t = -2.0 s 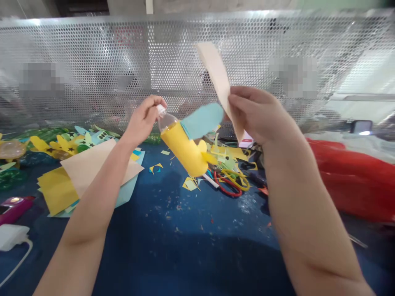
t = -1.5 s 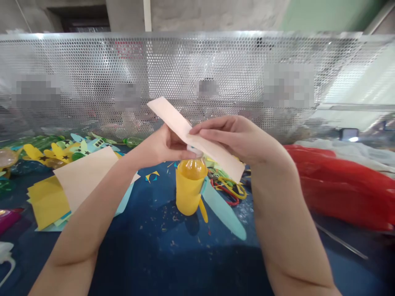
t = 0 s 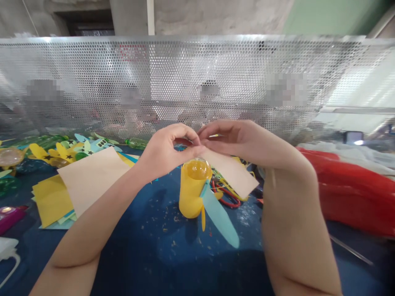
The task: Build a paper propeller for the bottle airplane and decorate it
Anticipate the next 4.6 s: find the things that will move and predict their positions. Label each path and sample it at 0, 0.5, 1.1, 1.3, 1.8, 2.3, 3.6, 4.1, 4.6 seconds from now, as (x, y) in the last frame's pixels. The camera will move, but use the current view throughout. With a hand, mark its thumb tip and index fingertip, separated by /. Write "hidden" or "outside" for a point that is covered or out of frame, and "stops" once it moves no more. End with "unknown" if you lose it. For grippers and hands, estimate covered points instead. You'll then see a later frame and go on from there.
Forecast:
beige paper strip: (209, 153) (208, 153) (202, 152) stops
left hand: (203, 147)/(199, 148) (206, 149)/(198, 150) (197, 149)/(193, 149) (195, 149)/(190, 149) (194, 149)/(192, 150) (196, 151)/(194, 152) (191, 153)/(193, 153) (195, 151)/(192, 151) (195, 148)/(191, 150)
right hand: (203, 146)/(199, 143) (211, 148)/(207, 146) (204, 146)/(203, 144) (204, 146)/(203, 145) (206, 148)/(204, 146) (207, 149)/(208, 150) (212, 150)/(210, 157) (211, 149)/(211, 155) (208, 146)/(208, 152)

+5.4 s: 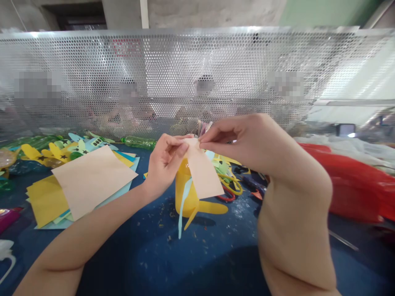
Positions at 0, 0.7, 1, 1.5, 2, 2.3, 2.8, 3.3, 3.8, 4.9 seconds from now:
yellow bottle airplane with blue wings: (186, 188) (185, 186) (188, 186) (189, 179) (147, 132) (171, 152) (166, 158) stops
beige paper strip: (195, 149) (190, 144) (194, 144) (203, 124) (206, 122) (190, 151) (171, 196) (189, 220) (183, 218) (190, 227)
white marker pen: hidden (200, 183) (200, 183) (200, 183) (200, 183) (200, 183) (200, 183) (200, 183) (201, 171) (197, 199)
left hand: (188, 145)/(183, 148) (184, 144)/(180, 141) (193, 154)/(181, 131) (192, 148)/(185, 128) (152, 123)/(141, 117) (166, 159)/(165, 153) (157, 181)/(168, 179) (173, 205)/(179, 199) (182, 227)/(188, 209) (191, 263)/(199, 230)
right hand: (202, 143)/(203, 150) (194, 136)/(197, 140) (190, 141)/(196, 135) (208, 123)/(204, 101) (215, 127)/(198, 110) (193, 152)/(172, 151) (188, 217)/(171, 215) (198, 187)/(201, 186) (206, 173)/(209, 168) (189, 197)/(199, 202)

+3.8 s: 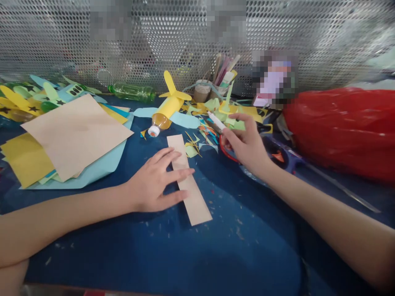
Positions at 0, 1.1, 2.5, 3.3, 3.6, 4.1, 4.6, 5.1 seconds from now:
beige paper strip: (188, 181) (195, 189) (195, 189) (195, 189) (195, 189) (208, 197) (204, 196) (204, 196)
white marker pen: (219, 124) (213, 162) (209, 164) (215, 160) (212, 160) (223, 160) (213, 161) (212, 163)
left hand: (186, 191)/(194, 172) (195, 225)/(205, 192) (195, 228)/(205, 192) (195, 227)/(205, 192) (196, 226)/(205, 192) (196, 235)/(209, 193) (195, 234)/(207, 197) unknown
right hand: (223, 129)/(227, 123) (198, 158)/(210, 164) (191, 166)/(206, 171) (199, 158)/(214, 165) (196, 157)/(210, 166) (212, 146)/(215, 163) (199, 156)/(216, 164) (198, 158)/(214, 165)

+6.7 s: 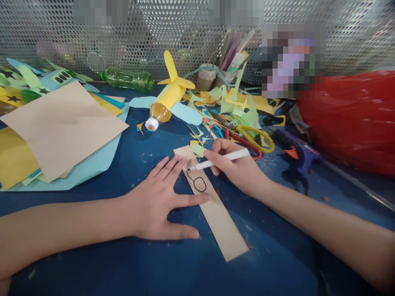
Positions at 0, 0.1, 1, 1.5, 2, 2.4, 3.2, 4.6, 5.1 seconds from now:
white marker pen: (218, 160) (218, 161) (222, 156) (219, 158) (218, 156) (217, 155) (217, 154) (218, 152) (221, 151)
right hand: (200, 152)/(217, 160) (198, 153)/(215, 161) (211, 141)/(225, 153) (206, 145)/(223, 157) (206, 143)/(222, 154) (206, 142)/(223, 154) (205, 142)/(221, 153) (208, 139)/(223, 150) (211, 138)/(225, 151)

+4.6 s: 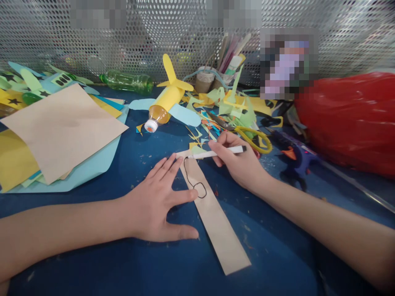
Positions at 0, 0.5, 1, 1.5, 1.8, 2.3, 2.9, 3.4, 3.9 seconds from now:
beige paper strip: (210, 207) (210, 207) (210, 207) (210, 207) (210, 207) (210, 207) (210, 207) (210, 207) (208, 217)
white marker pen: (217, 153) (219, 152) (221, 151) (222, 152) (223, 153) (224, 157) (224, 159) (225, 160) (229, 149)
left hand: (198, 240)/(197, 195) (197, 239)/(196, 194) (198, 240)/(196, 195) (198, 239)/(198, 195) (197, 239)/(199, 194) (198, 239)/(199, 194) (197, 239)/(198, 193) (197, 238)/(200, 193) (197, 232)/(196, 193)
right hand: (206, 140)/(221, 152) (209, 139)/(223, 152) (212, 140)/(227, 151) (213, 142)/(230, 151) (213, 143)/(229, 152) (212, 146)/(232, 154) (212, 148)/(232, 155) (211, 151)/(231, 155) (217, 138)/(237, 146)

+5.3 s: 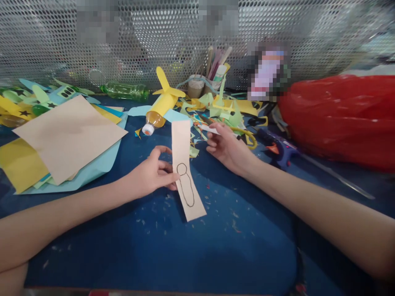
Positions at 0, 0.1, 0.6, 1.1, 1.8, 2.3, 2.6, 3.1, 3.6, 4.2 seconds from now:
beige paper strip: (183, 171) (184, 171) (180, 172) (187, 176) (193, 180) stops
white marker pen: (210, 129) (210, 129) (213, 134) (210, 152) (209, 156) (207, 156) stops
left hand: (182, 173)/(172, 155) (179, 167)/(169, 153) (174, 176)/(184, 171) (179, 194)/(188, 179) (182, 199)/(195, 181) stops
right hand: (212, 123)/(214, 129) (212, 124)/(215, 129) (212, 133)/(218, 131) (200, 143)/(210, 149) (197, 147)/(211, 155) (195, 147)/(210, 155) stops

